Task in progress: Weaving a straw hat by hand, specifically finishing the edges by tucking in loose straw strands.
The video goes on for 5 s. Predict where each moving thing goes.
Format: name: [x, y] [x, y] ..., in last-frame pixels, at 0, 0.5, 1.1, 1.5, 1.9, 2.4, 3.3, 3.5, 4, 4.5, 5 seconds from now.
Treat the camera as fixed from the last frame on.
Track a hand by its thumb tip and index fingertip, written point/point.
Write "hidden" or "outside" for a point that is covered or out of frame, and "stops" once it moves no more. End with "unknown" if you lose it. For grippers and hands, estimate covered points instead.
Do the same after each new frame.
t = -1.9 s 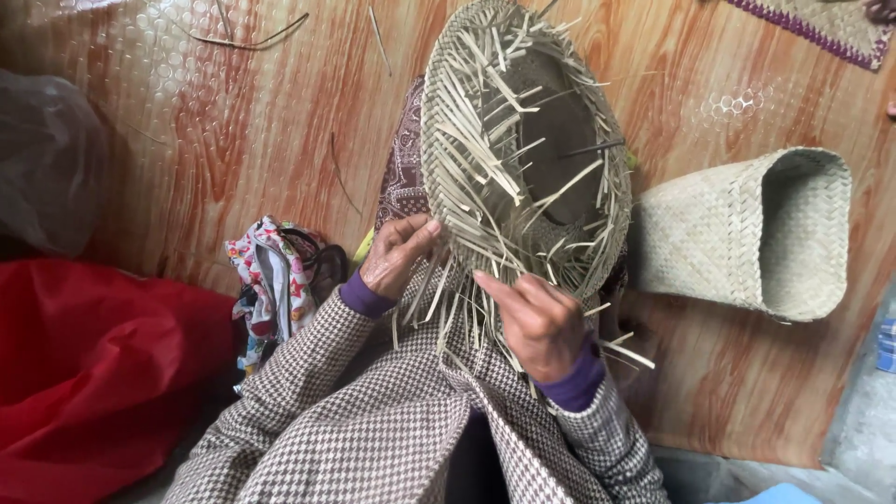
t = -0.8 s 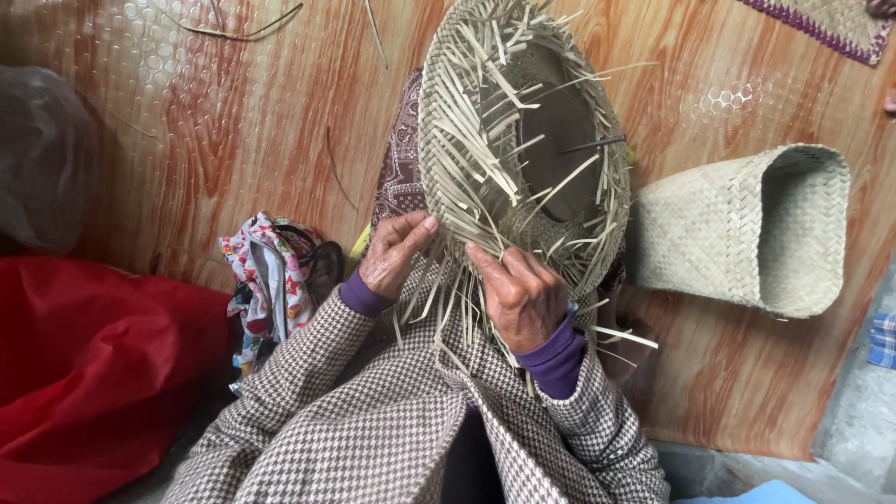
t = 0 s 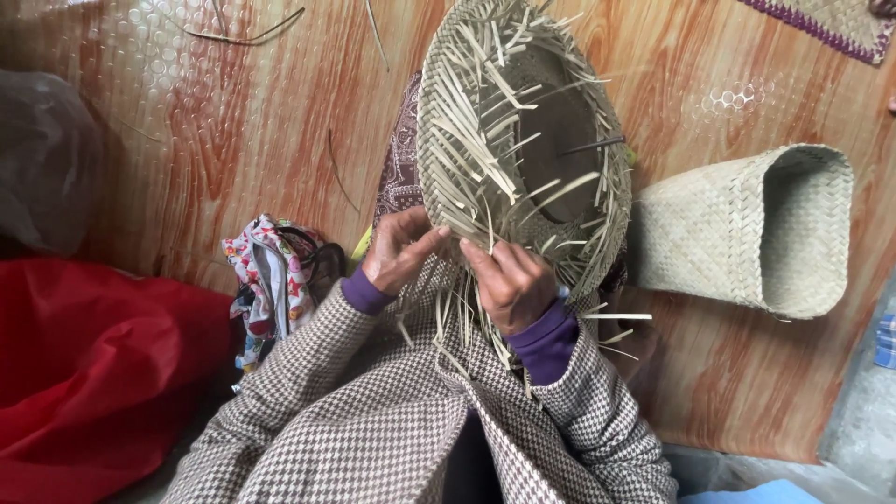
left hand: [459, 230]/[453, 242] [452, 234]/[440, 248] [444, 244]/[439, 242] [442, 239]/[442, 242] [442, 238]/[443, 246] [445, 239]/[441, 250] [434, 283]/[440, 283] [434, 300]/[433, 301] [444, 246]/[444, 240] [426, 232]/[433, 232] [446, 253]/[450, 255]

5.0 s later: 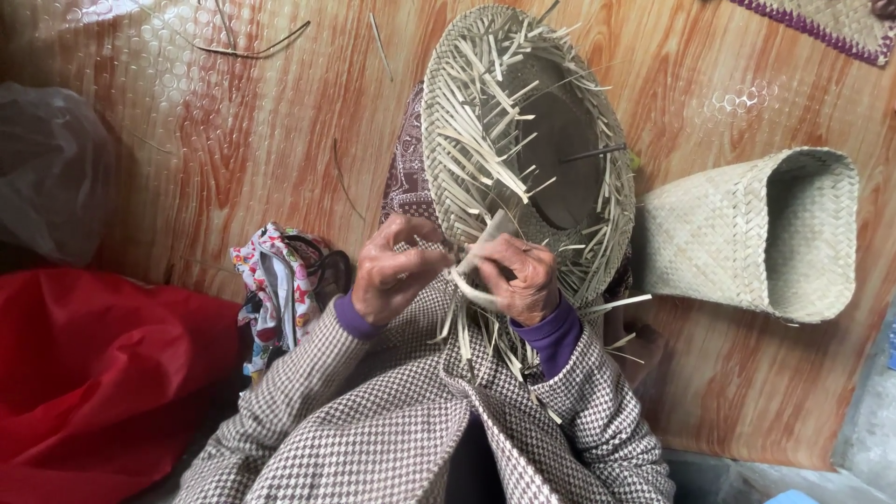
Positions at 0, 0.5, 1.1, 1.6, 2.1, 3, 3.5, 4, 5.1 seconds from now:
left hand: [445, 259]/[450, 262] [431, 296]/[444, 301] [440, 259]/[445, 255] [443, 251]/[443, 247] [450, 243]/[451, 237] [450, 246]/[444, 235] [451, 229]/[438, 222] [449, 229]/[439, 247] [467, 236]/[461, 248]
right hand: [474, 255]/[470, 255] [472, 254]/[469, 254] [472, 256]/[468, 256] [471, 257]/[467, 257] [473, 256]/[466, 256] [482, 256]/[470, 253] [493, 262]/[470, 251] [526, 278]/[489, 257] [627, 304]/[636, 285]

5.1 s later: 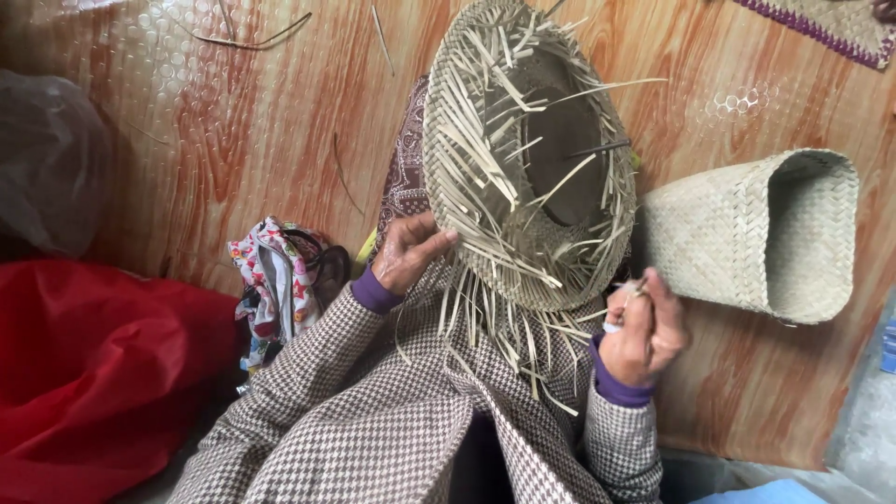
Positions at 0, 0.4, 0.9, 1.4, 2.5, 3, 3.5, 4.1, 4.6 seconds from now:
left hand: [467, 232]/[461, 244] [448, 219]/[457, 240] [444, 218]/[447, 244] [466, 241]/[460, 251] [457, 241]/[444, 251] [447, 246]/[445, 248] [446, 245]/[446, 256] [453, 243]/[453, 259] [432, 246]/[444, 236]
right hand: [626, 302]/[635, 282] [504, 274]/[481, 263] [499, 262]/[478, 251] [493, 258]/[473, 250] [475, 251]/[477, 255] [492, 252]/[468, 246] [489, 260]/[468, 253] [474, 254]/[467, 251] [473, 251]/[469, 251]

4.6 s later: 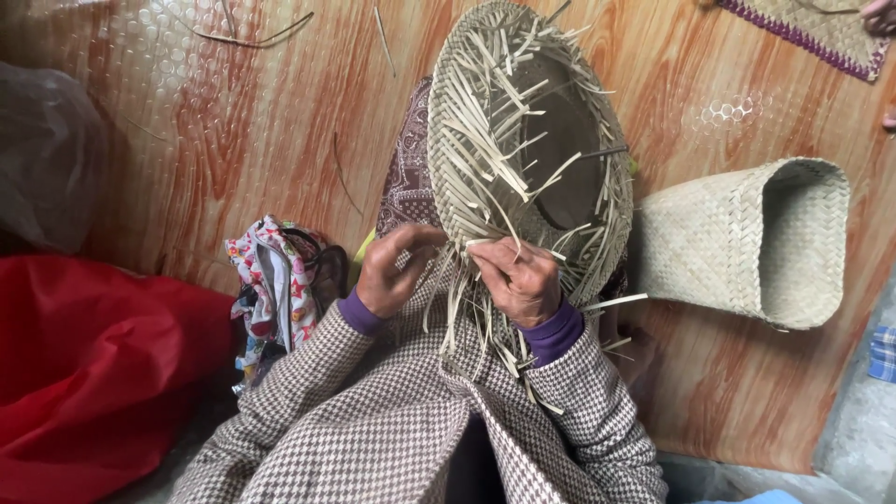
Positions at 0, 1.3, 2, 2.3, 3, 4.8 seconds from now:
left hand: [434, 247]/[447, 237] [443, 255]/[444, 258] [449, 250]/[448, 245] [459, 245]/[461, 237] [456, 239]/[458, 228] [464, 230]/[462, 251]
right hand: [476, 253]/[472, 252] [477, 251]/[472, 251] [478, 257]/[472, 257] [480, 257]/[473, 257] [488, 256]/[479, 252] [515, 291]/[486, 276]

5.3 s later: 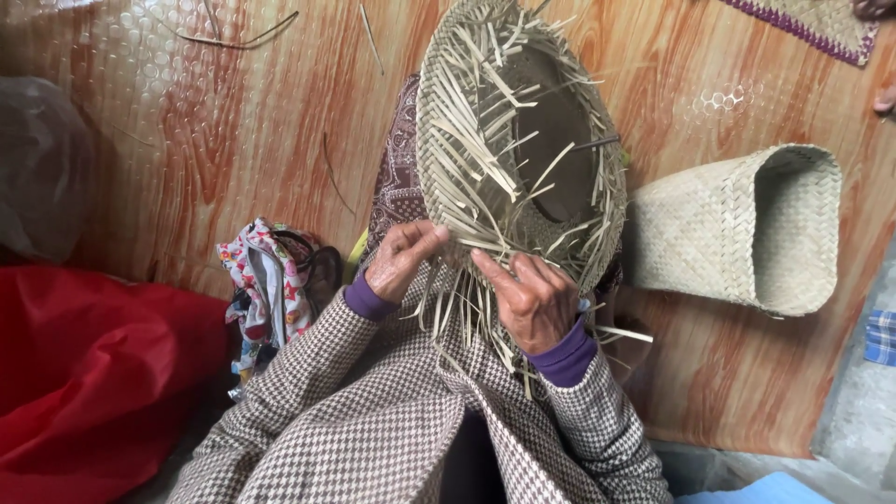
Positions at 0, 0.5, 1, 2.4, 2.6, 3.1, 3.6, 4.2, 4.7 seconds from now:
left hand: [454, 229]/[452, 253] [461, 246]/[445, 253] [448, 249]/[446, 257] [419, 260]/[434, 260] [423, 247]/[437, 244] [439, 300]/[446, 305] [441, 251]/[441, 249] [442, 249]/[439, 242] [446, 255]/[447, 253]
right hand: [501, 268]/[477, 253] [490, 253]/[474, 251] [490, 255]/[467, 247] [470, 254]/[466, 252] stops

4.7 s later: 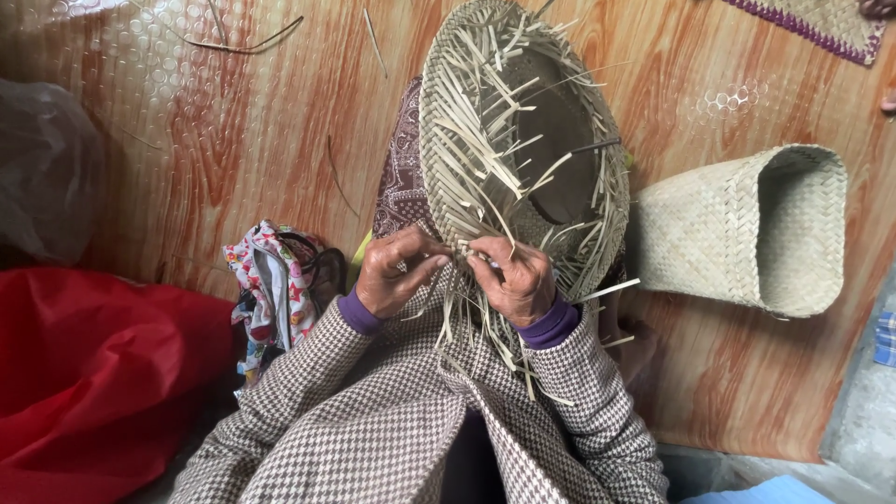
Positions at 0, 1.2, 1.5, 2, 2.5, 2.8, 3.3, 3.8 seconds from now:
left hand: [447, 256]/[448, 254] [454, 231]/[446, 250] [447, 223]/[444, 251] [458, 240]/[455, 249] [453, 232]/[453, 253] [453, 234]/[453, 252] [482, 252]/[468, 251] [465, 249]/[460, 255]
right hand: [475, 254]/[472, 249] [520, 263]/[484, 246] [546, 278]/[509, 265] [556, 284]/[550, 267] [508, 270]/[482, 252] [503, 267]/[484, 252] [502, 269]/[482, 252] [494, 259]/[482, 258]

